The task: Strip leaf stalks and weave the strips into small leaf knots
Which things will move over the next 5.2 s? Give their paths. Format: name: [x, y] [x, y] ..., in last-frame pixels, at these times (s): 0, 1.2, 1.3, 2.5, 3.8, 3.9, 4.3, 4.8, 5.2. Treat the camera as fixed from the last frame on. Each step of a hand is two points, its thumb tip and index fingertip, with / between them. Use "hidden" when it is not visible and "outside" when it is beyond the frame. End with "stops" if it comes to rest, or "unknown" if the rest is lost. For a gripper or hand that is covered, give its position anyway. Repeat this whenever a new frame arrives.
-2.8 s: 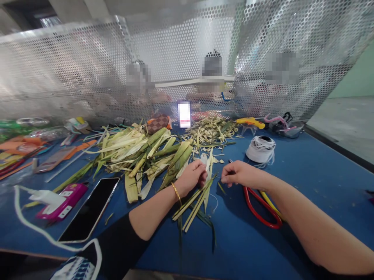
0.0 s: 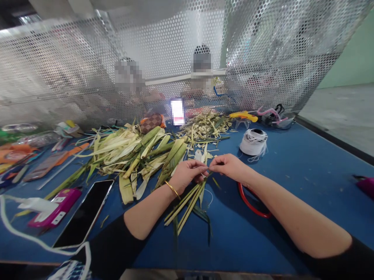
left hand: [210, 167]/[206, 170] [204, 173]/[206, 170] [202, 173]/[206, 169] [206, 169]/[206, 171] [207, 168]/[206, 170] [207, 167]/[206, 170] [205, 167]/[205, 169] [205, 166]/[205, 168] [196, 163]/[196, 167]
right hand: [210, 170]/[211, 173] [206, 175]/[202, 172] [207, 175]/[203, 171] [205, 173]/[207, 173] [208, 168]/[210, 169] [209, 169]/[209, 170] [210, 163]/[212, 166] [211, 165]/[211, 168] [214, 173]/[217, 176]

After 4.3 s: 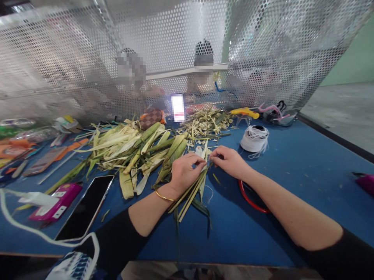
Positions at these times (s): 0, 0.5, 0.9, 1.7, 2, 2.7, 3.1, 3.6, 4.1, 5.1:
tied bundle of thin green leaf strips: [193, 191] [193, 192] [191, 191] [194, 188] [193, 191] [199, 193] [187, 183] [181, 176] [198, 174] [178, 159]
left hand: [206, 163]/[205, 165] [205, 162]/[206, 164] [196, 159]/[196, 163] [199, 154]/[196, 161] [203, 157]/[197, 164] [205, 156]/[201, 162] [207, 158]/[207, 157] [202, 155]/[198, 160] [211, 179]/[206, 183] [195, 157]/[190, 163]
right hand: [211, 159]/[212, 162] [211, 161]/[211, 164] [215, 169]/[218, 172] [205, 160]/[210, 167] [204, 164]/[210, 170] [203, 159]/[208, 166] [211, 148]/[212, 154] [205, 158]/[204, 166] [206, 159]/[213, 163] [237, 159]/[236, 152]

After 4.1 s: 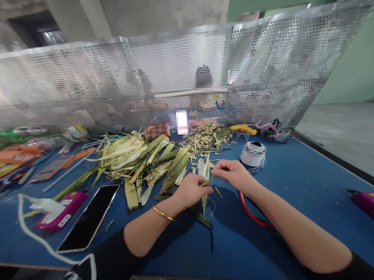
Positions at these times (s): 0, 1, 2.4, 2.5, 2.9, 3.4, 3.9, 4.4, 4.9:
tied bundle of thin green leaf strips: [202, 185] [183, 170] [181, 162] [182, 163] [186, 166] [179, 165] [178, 168] [176, 180] [173, 194]
scissors with red and yellow handles: [249, 205] [249, 205] [222, 191] [222, 189] [222, 189] [228, 183] [238, 181] [236, 183] [234, 191]
left hand: [214, 191]/[209, 195] [199, 169]/[194, 174] [186, 162]/[182, 169] [187, 162]/[183, 171] [191, 166]/[187, 175] [192, 165]/[190, 170] [191, 165]/[191, 160] unknown
right hand: [210, 171]/[215, 175] [237, 172]/[237, 166] [227, 169]/[205, 187] [228, 168]/[205, 187] [222, 171]/[206, 187] [218, 180]/[219, 178] [236, 181]/[235, 174] [235, 184]/[239, 181] [207, 177]/[203, 176]

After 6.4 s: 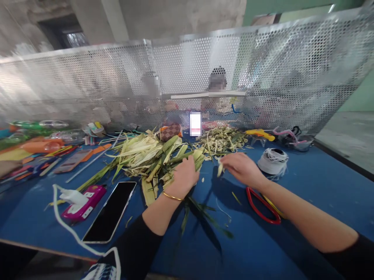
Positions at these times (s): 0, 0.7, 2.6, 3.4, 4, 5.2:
tied bundle of thin green leaf strips: hidden hidden [177, 184] [189, 190] [194, 197] [251, 209]
scissors with red and yellow handles: [258, 199] [258, 199] [254, 169] [243, 173] [255, 172] [255, 172]
pale tapered leaf: [221, 169] [224, 142] hidden hidden hidden hidden
long pale yellow leaf: hidden hidden [190, 152] [214, 175] [223, 165] [245, 161]
left hand: [199, 172]/[195, 165] [188, 155]/[186, 156] [193, 143]/[193, 150] [207, 154]/[207, 162] [218, 166]/[210, 170] [231, 175]/[236, 177]
right hand: [227, 164]/[223, 165] [220, 147]/[218, 148] [253, 175]/[242, 169] [242, 174]/[241, 172] [232, 169]/[230, 179] [234, 186]/[227, 180]

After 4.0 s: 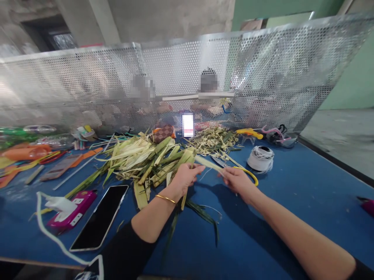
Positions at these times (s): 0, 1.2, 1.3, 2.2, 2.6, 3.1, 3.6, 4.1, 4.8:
tied bundle of thin green leaf strips: [185, 198] [238, 205] [243, 196] [220, 161] [210, 170] [215, 176] [216, 183] [219, 187] [206, 173]
long pale yellow leaf: [212, 165] [231, 160] stops
left hand: [207, 165]/[200, 170] [219, 174]/[224, 175] [220, 178]/[224, 179] [222, 179]/[226, 186] [211, 171]/[215, 176] [221, 179]/[222, 182] [226, 187]/[225, 191] [230, 192]/[231, 199] [208, 168]/[211, 171]
right hand: [221, 168]/[220, 177] [222, 184]/[216, 179] [224, 180]/[218, 176] [225, 174]/[227, 177] [217, 198]/[212, 201] [225, 172]/[230, 179] [222, 177]/[221, 178] [222, 179]/[218, 178] [216, 200]/[210, 196]

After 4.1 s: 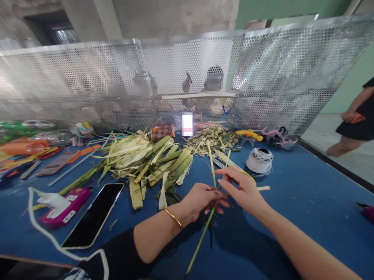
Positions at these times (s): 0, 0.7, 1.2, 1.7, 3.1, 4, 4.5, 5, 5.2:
tied bundle of thin green leaf strips: [215, 189] [202, 173] [207, 178] [210, 176] [213, 178] [216, 183] [218, 186] [219, 190] [214, 181]
left hand: [227, 194]/[227, 202] [205, 169]/[208, 172] [212, 171]/[215, 176] [213, 172]/[218, 180] [223, 179]/[219, 191] [219, 188]/[226, 195] [225, 192]/[227, 200] [226, 194]/[226, 201] [220, 183]/[223, 188]
right hand: [218, 180]/[215, 179] [211, 202]/[206, 198] [209, 197]/[200, 197] unknown

